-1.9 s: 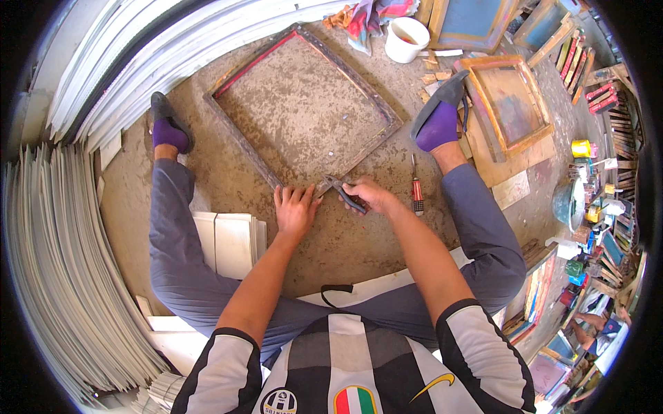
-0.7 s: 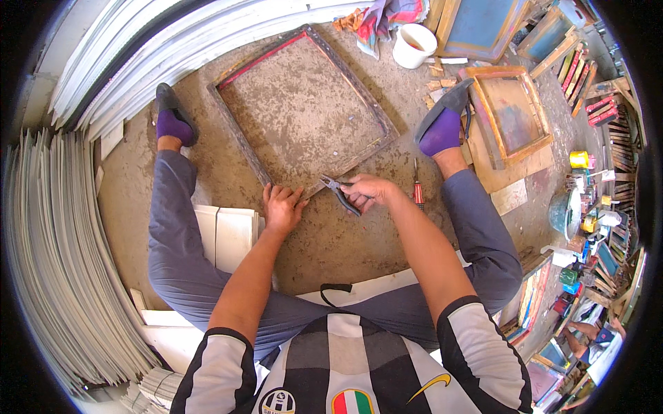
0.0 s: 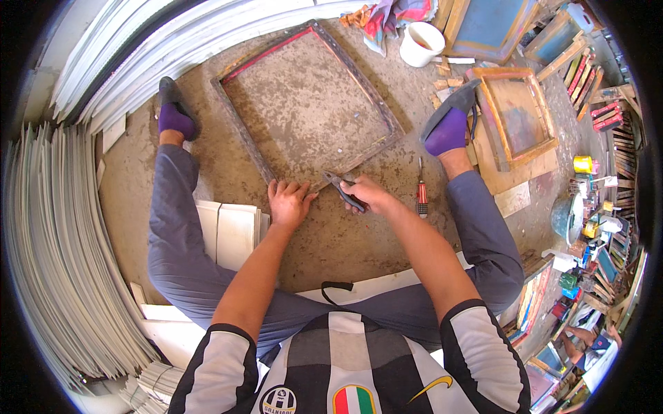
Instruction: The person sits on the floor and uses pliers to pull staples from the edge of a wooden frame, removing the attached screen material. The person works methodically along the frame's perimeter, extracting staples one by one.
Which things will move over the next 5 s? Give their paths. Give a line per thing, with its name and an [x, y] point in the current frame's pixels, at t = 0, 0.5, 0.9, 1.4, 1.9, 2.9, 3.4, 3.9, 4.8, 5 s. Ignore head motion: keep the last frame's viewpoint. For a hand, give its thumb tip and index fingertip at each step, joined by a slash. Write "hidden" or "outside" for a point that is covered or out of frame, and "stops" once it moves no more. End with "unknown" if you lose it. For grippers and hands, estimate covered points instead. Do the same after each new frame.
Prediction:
black-handled pliers: [343, 189] [331, 193] [347, 194] [347, 189] [345, 190] [351, 190] [355, 183] [353, 185] [341, 193] [335, 195]
right hand: [340, 182]/[345, 198] [331, 191]/[335, 203] [348, 192]/[351, 199] [346, 181]/[350, 191] [343, 183]/[346, 197] [353, 188]/[353, 193] [351, 176]/[358, 184] [350, 177]/[357, 192] [347, 189]/[333, 200] [344, 189]/[327, 197]

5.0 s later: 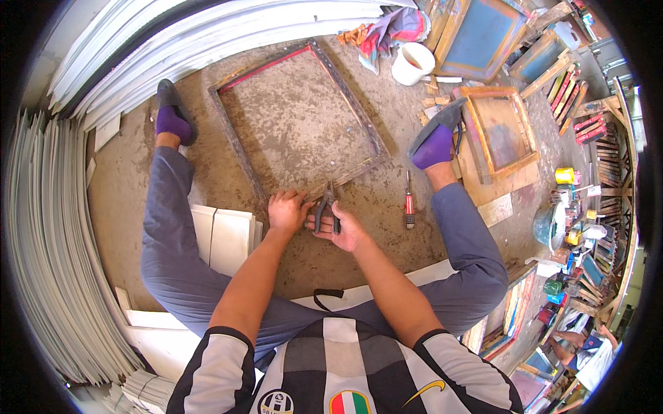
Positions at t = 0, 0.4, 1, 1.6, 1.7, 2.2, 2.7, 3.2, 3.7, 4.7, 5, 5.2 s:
black-handled pliers: [327, 206] [319, 206] [312, 196] [317, 197] [318, 198] [335, 196] [324, 194] [357, 188] [341, 203] [332, 197] [345, 209] [348, 211]
left hand: [310, 204]/[304, 191] [307, 196]/[299, 196] [281, 173]/[292, 185] [298, 183]/[296, 193] [300, 186]/[296, 195] [311, 193]/[305, 193] [299, 186]/[301, 194] [309, 207]/[305, 192] [301, 210]/[298, 195] [306, 209]/[298, 192] [315, 216]/[313, 192] [319, 219]/[319, 195]
right hand: [336, 199]/[319, 208] [332, 201]/[312, 204] [324, 193]/[308, 194] [330, 190]/[312, 195] [331, 188]/[315, 194] [341, 187]/[326, 195] [336, 188]/[319, 190] [356, 188]/[350, 195] [344, 203]/[347, 209] [331, 193]/[343, 206] [347, 207]/[348, 216] [352, 210]/[351, 217]

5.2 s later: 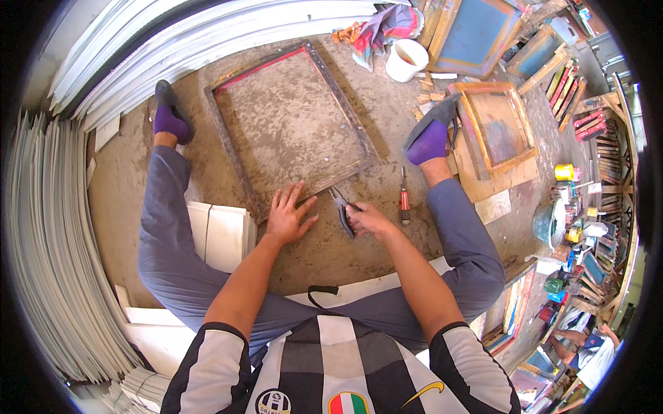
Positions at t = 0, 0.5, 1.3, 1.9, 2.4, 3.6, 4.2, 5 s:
black-handled pliers: [343, 208] [339, 199] [348, 194] [336, 194] [363, 195] [342, 191] [336, 190] [347, 194]
dark wooden frame with red inner edge: [291, 127] [293, 127] [292, 127] [290, 128] [306, 125] [309, 117] stops
left hand: [314, 215]/[313, 192] [315, 199]/[308, 179] [311, 198]/[307, 185] [311, 199]/[307, 185] [313, 199]/[314, 183] [308, 189]/[303, 175] [313, 189]/[307, 175] [323, 195]/[321, 172]
right hand: [346, 207]/[346, 214] [343, 197]/[344, 202] [345, 185]/[344, 194] [336, 183]/[338, 199] [360, 193]/[360, 201] [343, 187]/[341, 198] [335, 178]/[335, 194] [352, 191]/[349, 195]

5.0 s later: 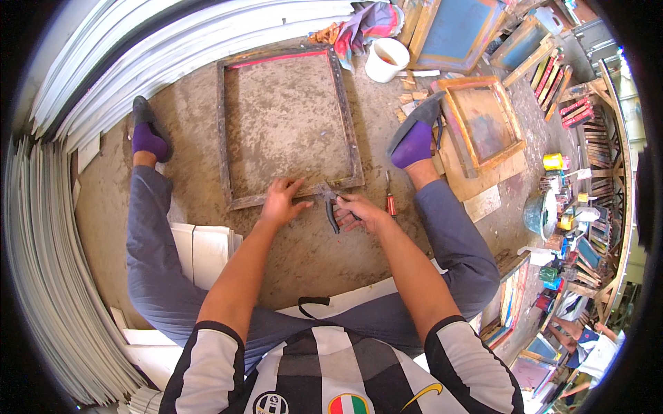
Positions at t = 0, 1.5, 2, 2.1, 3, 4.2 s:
black-handled pliers: [331, 203] [334, 208] [338, 218] [339, 219] [341, 201] [340, 215]
right hand: [337, 199]/[334, 203] [331, 193]/[333, 209] [339, 215]/[336, 221] [341, 217]/[338, 221] [341, 194]/[341, 203] [341, 209]/[334, 218]

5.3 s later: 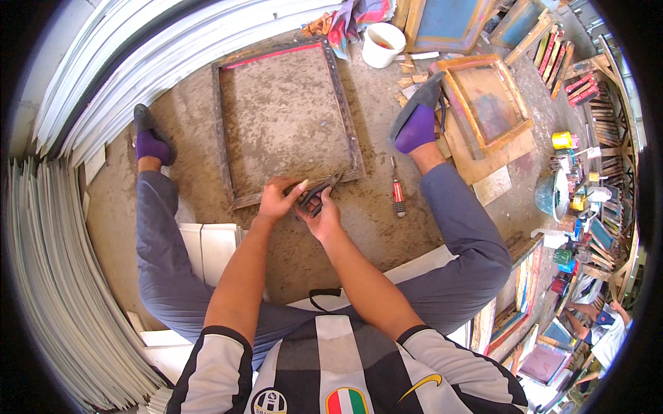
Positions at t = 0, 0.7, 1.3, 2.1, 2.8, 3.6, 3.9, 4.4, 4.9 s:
black-handled pliers: [320, 194] [341, 195] [332, 197] [350, 198] [341, 203] [328, 198] [327, 203] [340, 207] [333, 202]
dark wooden frame with red inner edge: [287, 120] [286, 122] [286, 120] [286, 120] [274, 120] stops
left hand: [304, 185]/[299, 180] [307, 185]/[301, 180] [306, 184]/[300, 180] [301, 193]/[296, 179] [322, 209]/[319, 180] [302, 196]/[296, 182] stops
right hand: [327, 187]/[311, 187] [344, 183]/[335, 193] [340, 187]/[322, 194] [351, 192]/[345, 197] [343, 203]/[340, 209] [331, 197]/[323, 208] [327, 194]/[320, 210] [340, 204]/[334, 212] [337, 200]/[331, 206]

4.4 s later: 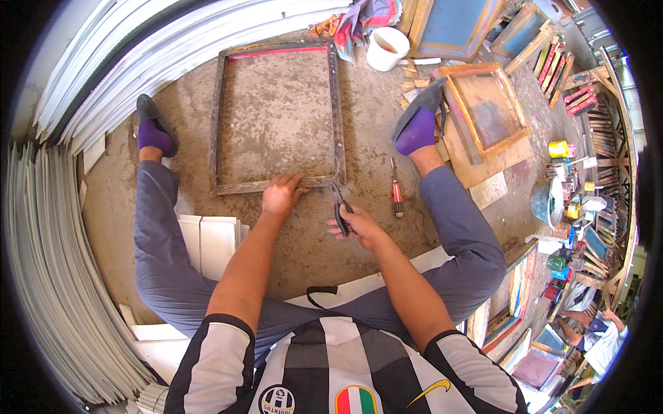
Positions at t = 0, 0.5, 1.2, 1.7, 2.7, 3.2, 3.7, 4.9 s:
left hand: [304, 190]/[300, 175] [303, 190]/[300, 176] [293, 196]/[289, 182] [293, 197]/[289, 183] [294, 196]/[291, 182] [298, 196]/[294, 182] [294, 196]/[291, 183] [302, 194]/[295, 180]
right hand: [340, 202]/[333, 210] [337, 198]/[330, 204] [345, 200]/[343, 204] [338, 194]/[341, 203] [329, 192]/[337, 207] [342, 201]/[340, 210] [332, 200]/[325, 208] [335, 191]/[322, 201]

